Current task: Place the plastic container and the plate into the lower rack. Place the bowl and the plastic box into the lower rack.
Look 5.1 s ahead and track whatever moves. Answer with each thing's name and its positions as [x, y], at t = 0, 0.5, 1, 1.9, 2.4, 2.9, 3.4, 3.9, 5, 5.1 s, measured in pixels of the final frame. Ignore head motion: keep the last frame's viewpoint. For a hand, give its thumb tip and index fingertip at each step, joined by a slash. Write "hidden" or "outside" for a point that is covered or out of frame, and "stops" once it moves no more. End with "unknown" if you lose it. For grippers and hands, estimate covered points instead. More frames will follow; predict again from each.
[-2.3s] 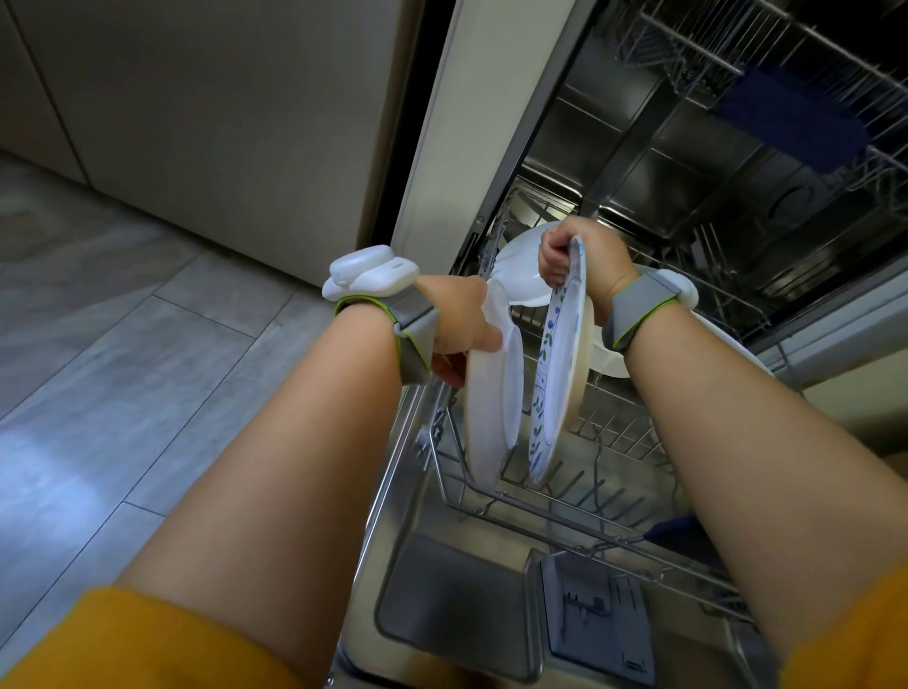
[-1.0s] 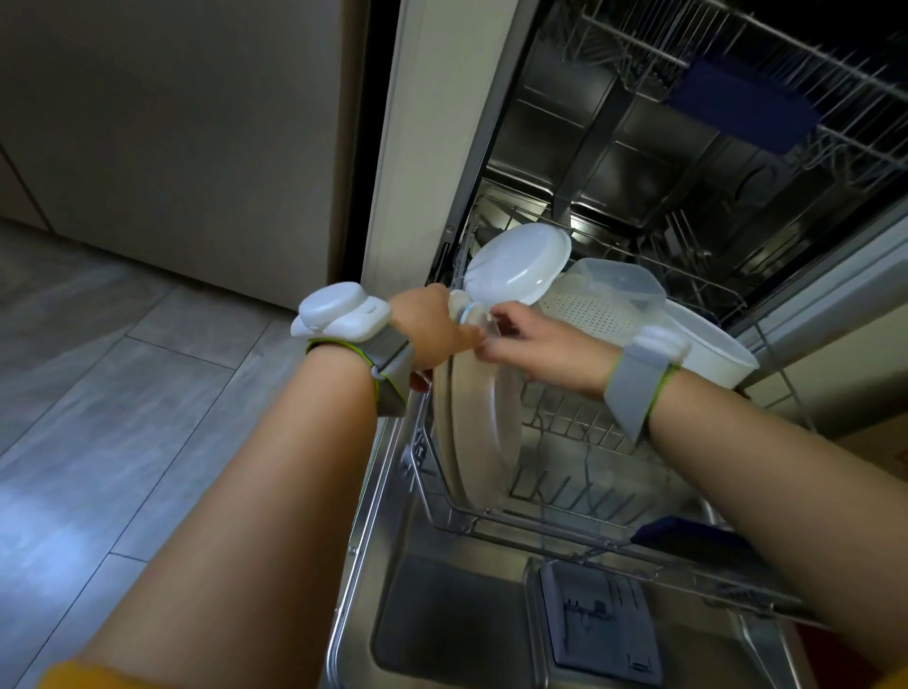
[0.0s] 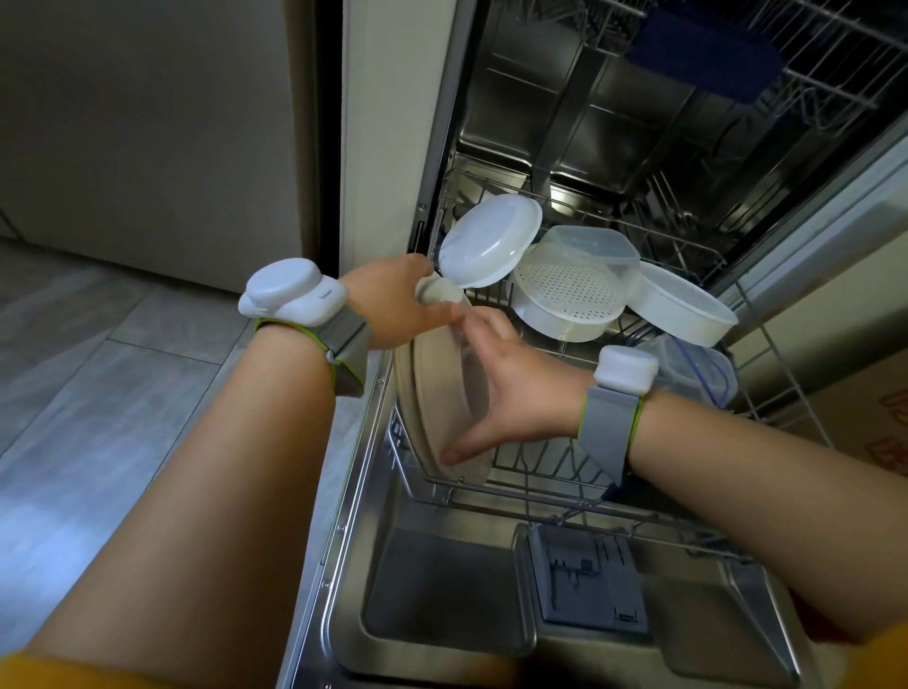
large white plate: [411, 391] [410, 386] [410, 385] [404, 391] [506, 197] hidden hidden hidden hidden hidden
blue floral-rimmed plate: [447, 391] [446, 386] [443, 380] [451, 376] [598, 305] hidden hidden hidden hidden hidden
left hand: [466, 304]/[435, 271] [445, 285]/[425, 270] [444, 292]/[420, 264] [447, 286]/[436, 273] [619, 275]/[569, 276] unknown
right hand: [441, 458]/[446, 302] [416, 447]/[450, 295] [427, 454]/[445, 292] [452, 422]/[465, 305] [655, 290]/[615, 279] unknown

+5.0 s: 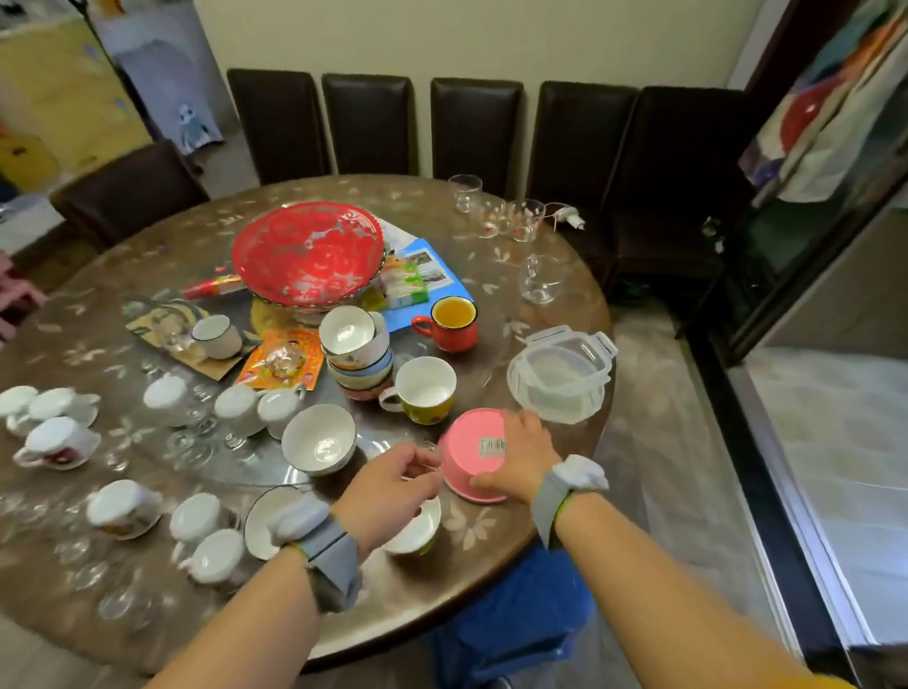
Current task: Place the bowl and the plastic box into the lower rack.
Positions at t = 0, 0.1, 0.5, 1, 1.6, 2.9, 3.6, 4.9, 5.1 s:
pink plastic bowl: [475, 452] [475, 452] [477, 448] [504, 445] [513, 451] [493, 429] [500, 426] hidden hidden
blue plastic bowl: hidden hidden hidden [488, 476] [478, 462] [471, 383] [497, 437] hidden hidden
clear clip-lock lid: [567, 361] [567, 361] [567, 361] [567, 361] [567, 361] [567, 361] [592, 316] hidden hidden
clear clip-lock lid with yellowish seal: [560, 391] [560, 391] [560, 391] [560, 391] [560, 391] [560, 391] [571, 357] hidden hidden
round clear lid with green dot: [546, 384] [546, 384] [546, 384] [546, 384] [546, 384] [546, 384] [556, 336] hidden hidden
left hand: [442, 471]/[444, 461] [458, 457]/[461, 445] [467, 446]/[468, 441] [482, 418]/[459, 424] [485, 452]/[469, 457] [488, 388]/[485, 391] [493, 381]/[481, 354] unknown
right hand: [467, 477]/[504, 408] [465, 468]/[501, 387] [458, 457]/[498, 396] [499, 452]/[541, 400] [502, 452]/[545, 411] [573, 370]/[579, 388] [593, 343]/[585, 343] unknown

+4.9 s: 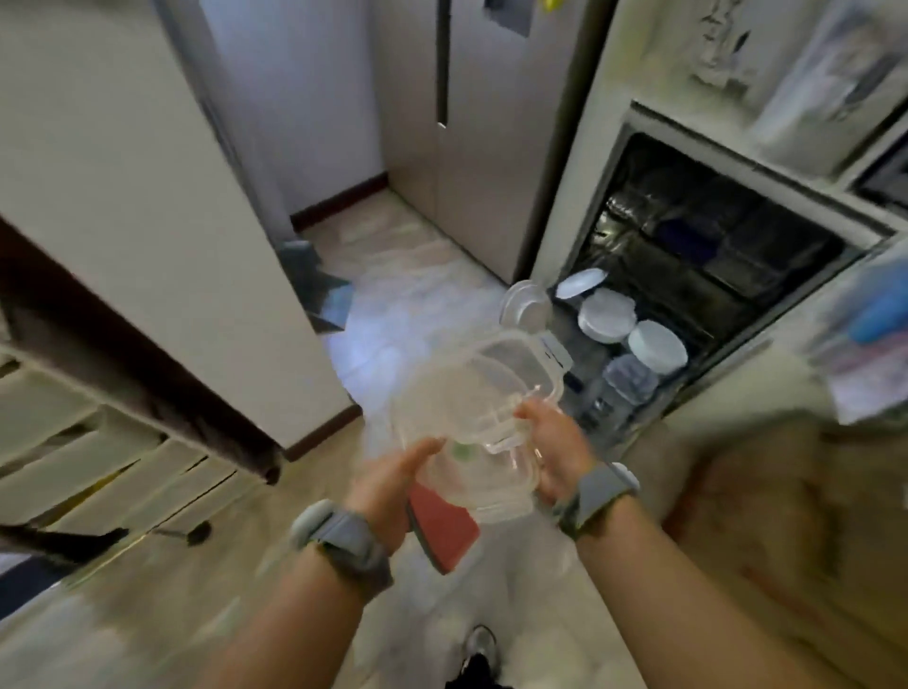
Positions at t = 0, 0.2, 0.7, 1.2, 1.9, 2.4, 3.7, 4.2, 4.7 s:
pink plastic bowl: [444, 526] [506, 447] [502, 285] [560, 269] [557, 303] [551, 304] [561, 326] [569, 333] [565, 334]
blue plastic bowl: hidden hidden [490, 295] [546, 276] [546, 307] [542, 307] [556, 332] stops
clear clip-lock lid: [499, 384] [565, 335] [624, 276] [610, 293] [577, 326] [573, 330] hidden hidden hidden
clear clip-lock lid with yellowish seal: [480, 462] [538, 403] [536, 261] [570, 230] [563, 268] [554, 272] [578, 307] stops
round clear lid with green dot: [454, 433] [521, 377] [525, 252] [565, 216] [561, 253] [553, 260] [586, 296] [596, 292] [600, 303]
left hand: [452, 438]/[447, 449] [515, 382]/[509, 392] [518, 250]/[515, 256] [558, 242]/[560, 239] [547, 270]/[556, 271] [544, 275]/[555, 275] [573, 304]/[578, 301] [574, 304]/[577, 310] [570, 293]/[580, 303]
right hand: [514, 417]/[505, 408] [577, 365]/[569, 360] [620, 287]/[622, 282] [624, 287]/[624, 288] [584, 350]/[582, 337] [578, 343]/[581, 328] [611, 298]/[607, 300] [629, 293]/[616, 293] [606, 315]/[616, 307]

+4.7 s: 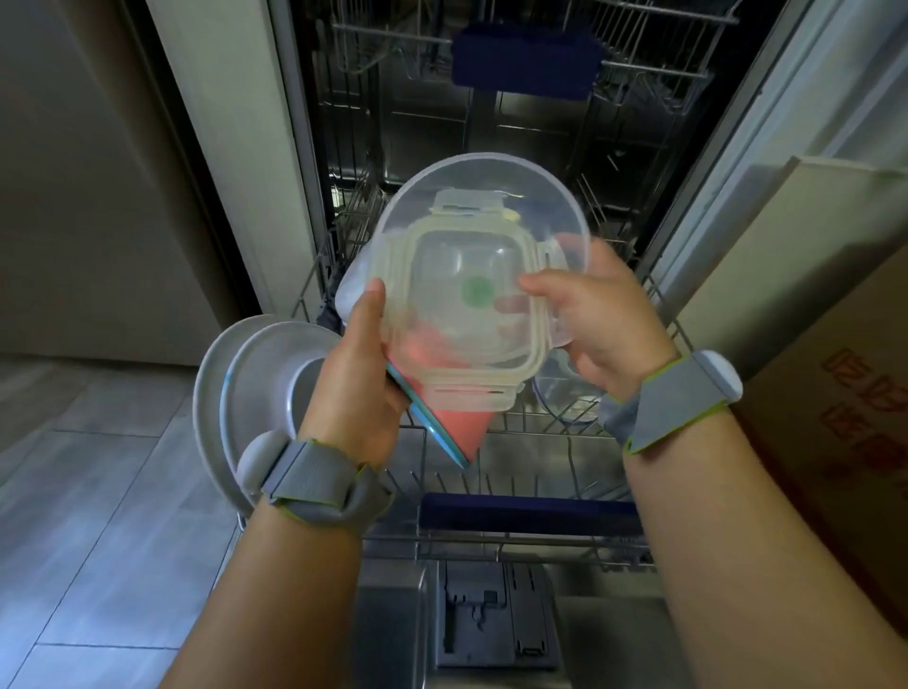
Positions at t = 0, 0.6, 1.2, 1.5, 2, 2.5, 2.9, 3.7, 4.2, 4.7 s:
pink plastic bowl: [451, 409] [440, 389] [430, 385] [424, 358] [435, 347] [462, 312] [469, 306] [458, 326] [455, 324] [469, 306]
blue plastic bowl: [428, 418] [431, 420] [403, 405] [388, 395] [349, 379] [346, 406] [375, 415] [384, 436] [377, 430] [399, 440]
clear clip-lock lid with yellowish seal: [465, 301] [560, 288] [548, 337] [569, 325] stops
round clear lid with green dot: [481, 263] [589, 274] [563, 309] [570, 291] stops
left hand: [382, 285]/[420, 300] [416, 349]/[424, 314] [407, 337]/[400, 306] [401, 323]/[393, 292] [347, 307]/[340, 282] [301, 327]/[307, 311] [314, 337]/[322, 327] [398, 481]/[355, 336] [385, 474]/[373, 335] [405, 484]/[389, 347]
right hand: [522, 283]/[532, 243] [587, 296]/[597, 291] [582, 304]/[644, 260] [411, 413]/[410, 258] [410, 371]/[414, 268] [451, 306]/[464, 246] [459, 295]/[474, 243] [437, 324]/[454, 258] [436, 324]/[453, 256] [445, 295]/[484, 239]

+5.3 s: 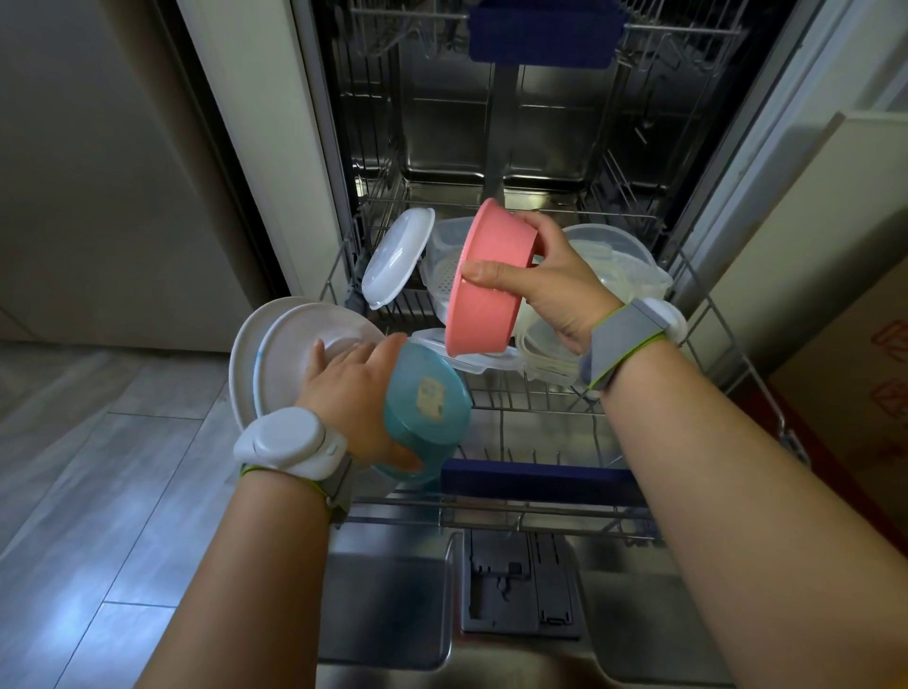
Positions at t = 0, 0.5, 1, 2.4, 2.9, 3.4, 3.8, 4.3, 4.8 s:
pink plastic bowl: [490, 278] [496, 304] [526, 321] [467, 400] [462, 373] [460, 388] [462, 400] [473, 406] [471, 406]
blue plastic bowl: [423, 406] [425, 410] [383, 418] stops
clear clip-lock lid: [480, 359] [480, 359] [482, 352] [434, 322] [429, 316] [425, 310] [450, 309] [471, 323] [477, 313]
left hand: [426, 457]/[406, 331] [452, 442]/[405, 320] [454, 358]/[458, 350] [418, 327]/[443, 321] [411, 321]/[439, 310] [417, 310]/[442, 297] [414, 305]/[444, 283] [433, 320]/[459, 301] [441, 298]/[459, 268]
right hand: [463, 266]/[505, 214] [461, 293]/[502, 231] [506, 310]/[503, 255] [421, 421]/[430, 327] [423, 383]/[433, 304] [420, 407]/[424, 314] [428, 434]/[424, 330] [463, 457]/[445, 341] [555, 355]/[573, 304]

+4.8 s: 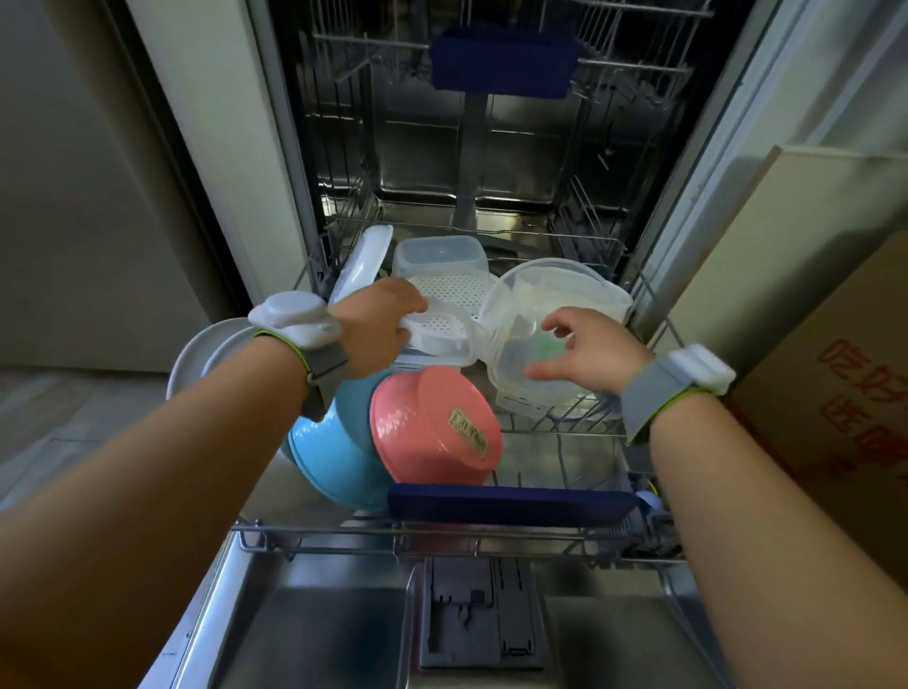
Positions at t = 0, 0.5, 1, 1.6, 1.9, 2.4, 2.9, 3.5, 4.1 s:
clear clip-lock lid: [440, 334] [500, 326] [533, 340] [495, 297] [474, 295] [423, 220] [426, 273] [460, 297] [471, 312]
clear clip-lock lid with yellowish seal: [546, 324] [546, 324] [621, 332] [664, 281] [628, 358] [559, 270] [568, 304] [558, 394] [563, 412]
left hand: [406, 317]/[426, 288] [466, 308]/[479, 293] [516, 298]/[537, 279] [464, 252]/[449, 239] [449, 251]/[442, 233] [355, 188]/[370, 180] [385, 239]/[384, 240] [436, 252]/[425, 256] [445, 265]/[438, 270]
right hand: [521, 376]/[540, 325] [568, 371]/[545, 346] [663, 335]/[648, 319] [690, 269]/[686, 268] [649, 293]/[644, 303] [581, 251]/[590, 258] [587, 249]/[580, 266] [547, 332]/[564, 340] [548, 352]/[566, 360]

